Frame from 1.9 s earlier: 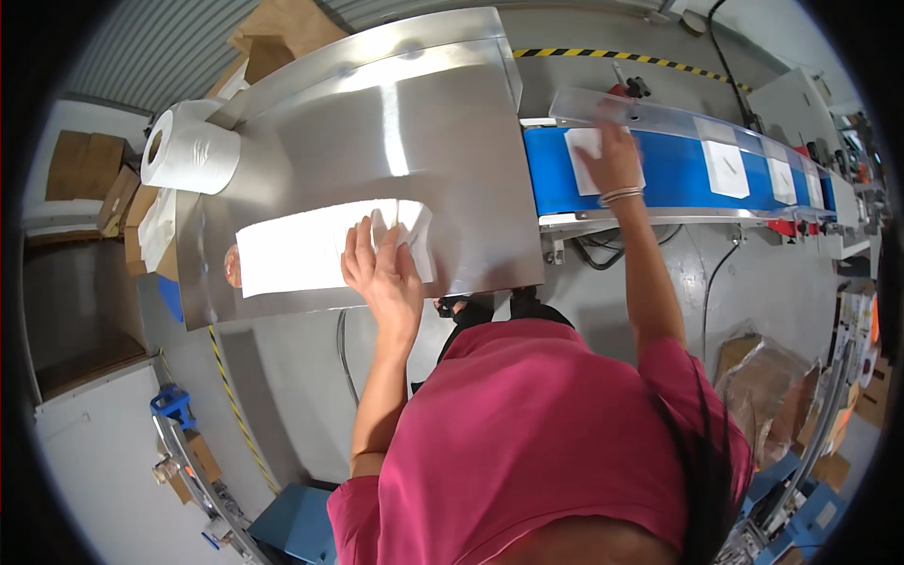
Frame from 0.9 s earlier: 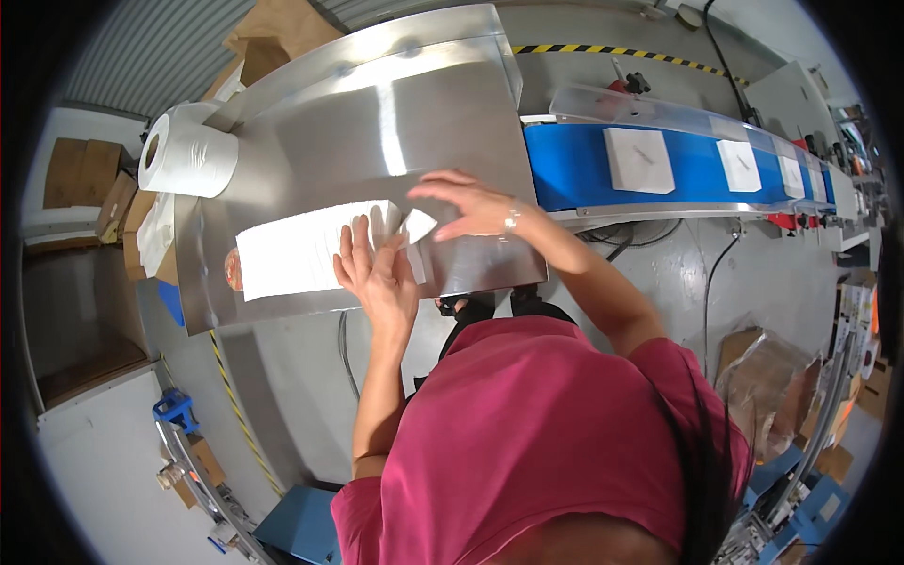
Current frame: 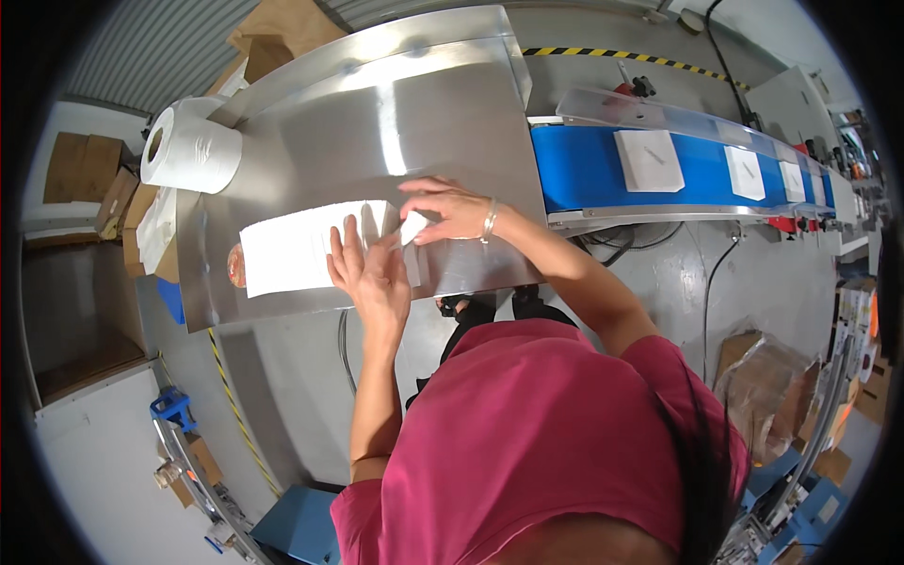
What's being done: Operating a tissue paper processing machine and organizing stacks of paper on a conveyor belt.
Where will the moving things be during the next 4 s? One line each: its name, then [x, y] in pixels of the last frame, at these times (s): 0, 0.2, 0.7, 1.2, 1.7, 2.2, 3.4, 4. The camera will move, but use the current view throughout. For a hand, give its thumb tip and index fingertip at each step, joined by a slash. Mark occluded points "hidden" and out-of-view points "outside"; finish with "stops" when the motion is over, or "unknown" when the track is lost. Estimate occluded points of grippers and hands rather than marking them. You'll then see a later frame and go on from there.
row of folded white napkins: [319, 249] [313, 255] [309, 253] [309, 250] [304, 252] [301, 253] [294, 254] [293, 255]
white napkin bundle: [412, 232] [470, 203] [703, 159] [703, 159] [703, 159] [703, 159] hidden hidden
white napkin bundle: hidden hidden [374, 237] [550, 163] [787, 175] stops
white napkin bundle: hidden hidden hidden hidden [352, 233] [553, 156] [723, 160] [723, 160]
white napkin bundle: hidden hidden hidden hidden hidden hidden [324, 237] [560, 160]
left hand: [394, 256]/[390, 233] [375, 254]/[355, 233] [376, 257]/[374, 238] [361, 252]/[349, 230] [369, 258]/[363, 238] [349, 253]/[340, 232] [342, 256]/[339, 238] [327, 256]/[319, 235]
right hand: [421, 240]/[404, 211] [493, 174]/[498, 175] [464, 212]/[452, 174] [583, 147]/[582, 138] [418, 228]/[404, 197] [576, 145]/[588, 145] [424, 211]/[413, 177] [572, 153]/[588, 141]

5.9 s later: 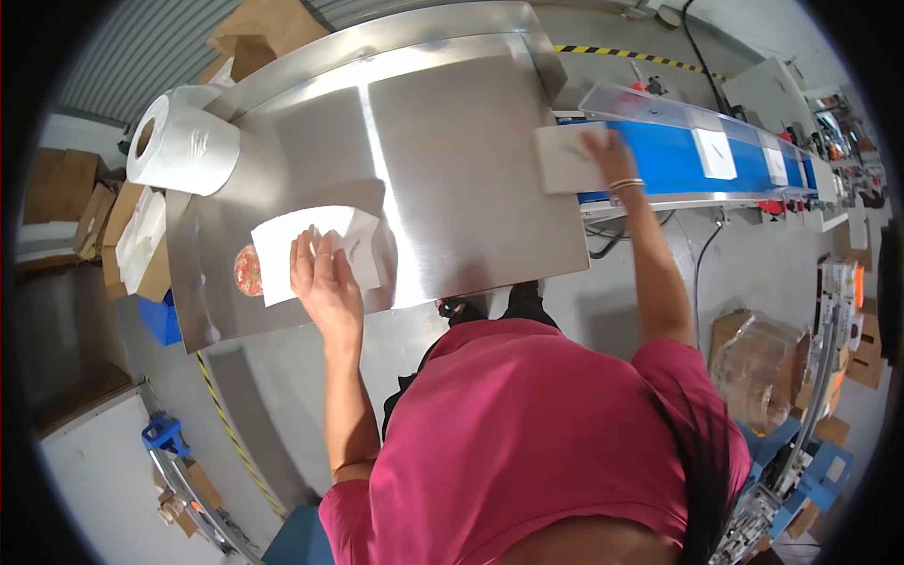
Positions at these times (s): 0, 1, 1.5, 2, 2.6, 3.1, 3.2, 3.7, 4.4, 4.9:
row of folded white napkins: [316, 251] [305, 261] [295, 298] [284, 306] [298, 292] [262, 277] [243, 282] [281, 249] [236, 281] [268, 244]
white napkin bundle: [571, 158] [781, 184] [781, 184] [781, 184] hidden hidden hidden hidden hidden hidden
white napkin bundle: hidden [571, 155] [789, 179] [789, 179] [789, 179] [789, 179] [789, 179] hidden hidden hidden
white napkin bundle: hidden hidden [353, 342] [592, 153] [729, 180] [729, 180] [729, 180] [729, 180] [729, 180] hidden
white napkin bundle: hidden hidden hidden hidden [352, 260] [561, 150] [601, 150] [749, 160] stops
white napkin bundle: hidden hidden hidden hidden hidden hidden hidden [334, 232] [808, 176] [808, 176]
left hand: [336, 257]/[328, 235] [329, 262]/[322, 238] [347, 255]/[328, 233] [321, 260]/[312, 236] [334, 260]/[327, 243] [304, 260]/[297, 239] [308, 260]/[303, 238] [319, 253]/[283, 230] [300, 263]/[295, 245] [295, 256]/[255, 250]
right hand: [594, 159]/[588, 136] [580, 150]/[594, 128] [375, 236]/[358, 207] [601, 147]/[618, 127] [366, 240]/[348, 208] [582, 138]/[588, 133] [614, 135]/[644, 128] [343, 236]/[333, 208] [526, 139]/[539, 110] [354, 232]/[362, 215]

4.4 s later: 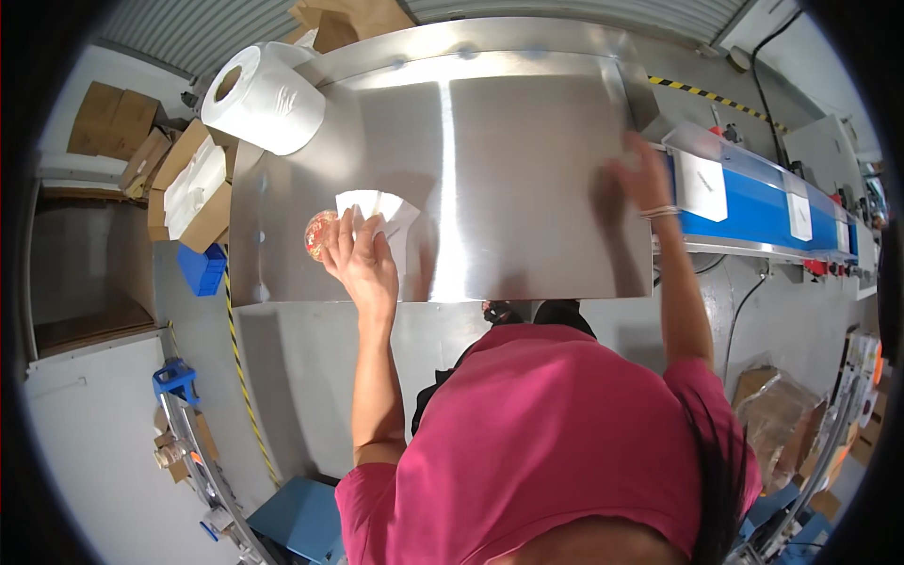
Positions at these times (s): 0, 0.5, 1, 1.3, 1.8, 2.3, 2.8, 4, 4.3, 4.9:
row of folded white napkins: [376, 229] [395, 204] [726, 228] [821, 244] [806, 236] [815, 238] [818, 262] [836, 295] [836, 295] hidden
white napkin bundle: hidden [432, 220] [658, 194] [720, 196] [825, 229] [825, 229] [825, 229] hidden hidden hidden
white napkin bundle: hidden hidden hidden hidden [689, 229] [702, 200] [845, 268] [845, 268] [845, 268] hidden
left hand: [378, 238]/[376, 219] [374, 230]/[333, 216] [518, 227]/[502, 211] [582, 235]/[587, 207] [582, 244]/[594, 221] [579, 234]/[577, 209] [612, 236]/[612, 222] [621, 248]/[620, 246] [628, 239]/[628, 235] [659, 288]/[667, 253]
right hand: [611, 162]/[627, 137] [437, 219]/[445, 204] [676, 182]/[675, 179] [721, 189]/[738, 178] [613, 244]/[611, 207] [709, 188]/[711, 187] [621, 245]/[614, 219] [657, 293]/[674, 293] [544, 358]/[546, 363] [521, 435]/[518, 431]

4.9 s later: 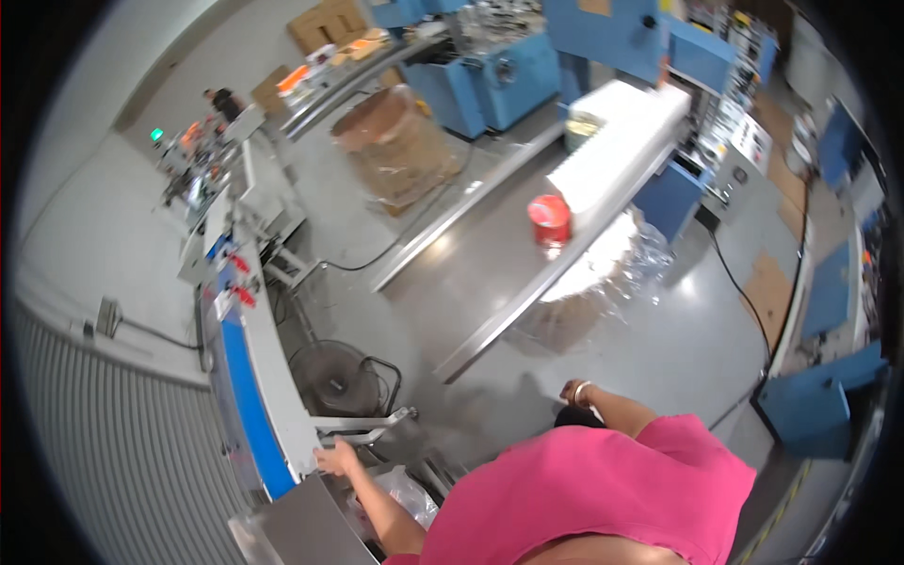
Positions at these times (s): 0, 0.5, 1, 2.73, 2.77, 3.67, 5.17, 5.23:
red bottle: [549, 220] [549, 220] [552, 223] [497, 210] stops
long row of white napkins: [605, 167] [605, 167] [600, 158] [616, 156] [617, 156] [616, 155] [570, 195] [562, 201]
left hand: [335, 440]/[313, 451] [526, 240]/[501, 213] [563, 237]/[546, 209] [570, 238]/[530, 226] [570, 238]/[530, 226] [572, 238]/[533, 226] [514, 267]/[493, 265] [499, 282]/[479, 281]
right hand: [558, 396]/[562, 397] [648, 372]/[646, 374] [567, 229]/[565, 208] [661, 141]/[658, 127] [661, 141]/[658, 127] [660, 141]/[656, 132] [615, 174]/[611, 174] [608, 181]/[601, 178]

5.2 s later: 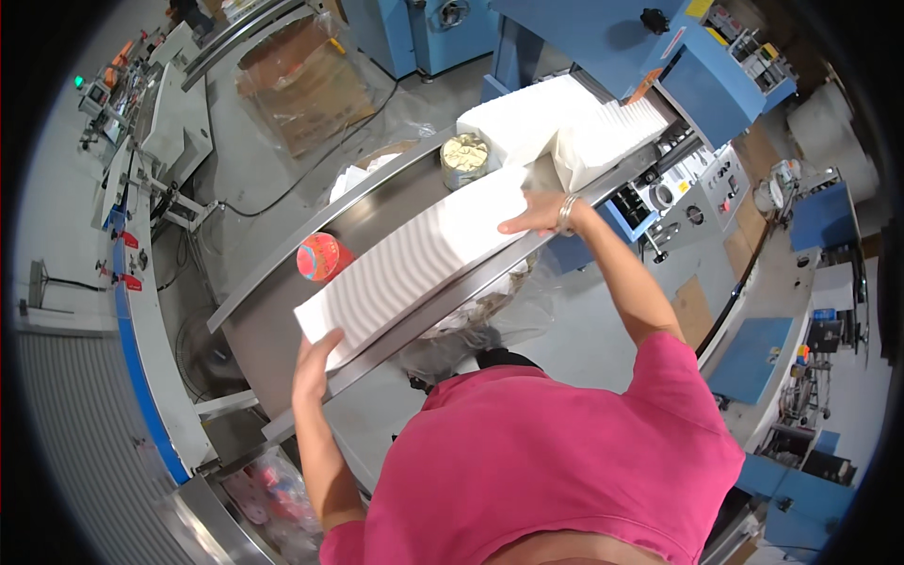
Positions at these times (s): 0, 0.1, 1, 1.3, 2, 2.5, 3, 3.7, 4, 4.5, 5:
red bottle: [323, 258] [323, 258] [302, 252] [524, 195] [507, 210] stops
long row of white napkins: [412, 266] [398, 275] [385, 267] [381, 264] stops
left hand: [338, 333]/[326, 312] [321, 346]/[310, 327] unknown
right hand: [500, 230]/[508, 207] [483, 243]/[492, 210] [309, 280]/[301, 231] [515, 224]/[536, 170] [500, 209]/[510, 183] [530, 174]/[535, 169] [496, 204]/[523, 161] [547, 186]/[543, 173] [559, 182]/[558, 169] [559, 181]/[554, 175] [573, 188]/[575, 172]

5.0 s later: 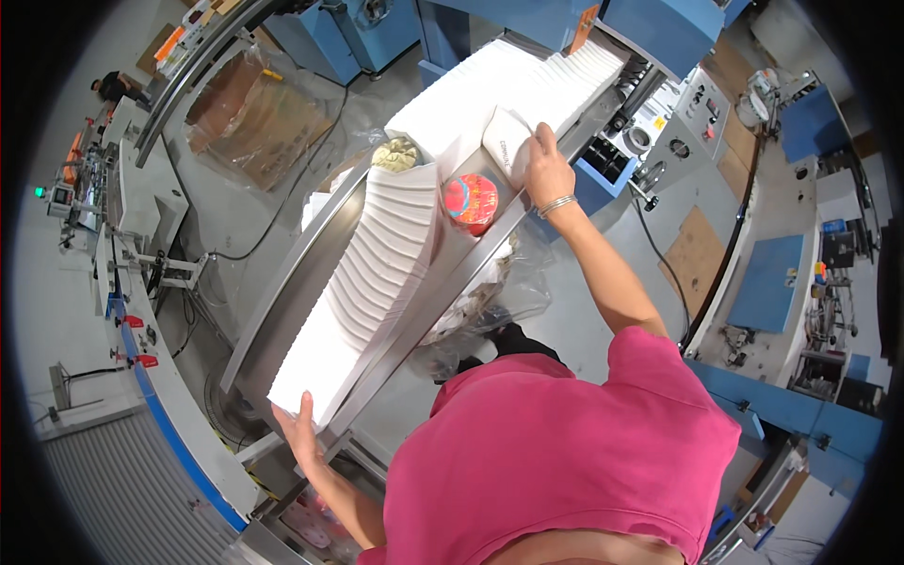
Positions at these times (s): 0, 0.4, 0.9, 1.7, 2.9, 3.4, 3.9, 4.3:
red bottle: [470, 202] [468, 197] [482, 172] [482, 172] [482, 172] [477, 177] [489, 157] [490, 162]
short stack of white napkins: [542, 110] [555, 104] [555, 104] [555, 104] [559, 105] stops
right hand: [533, 159]/[531, 142] [459, 218]/[455, 176] [523, 161]/[542, 157] [526, 173]/[545, 167] [500, 129]/[501, 130] [466, 174]/[469, 169] [482, 176]/[483, 168] [516, 167]/[532, 166]

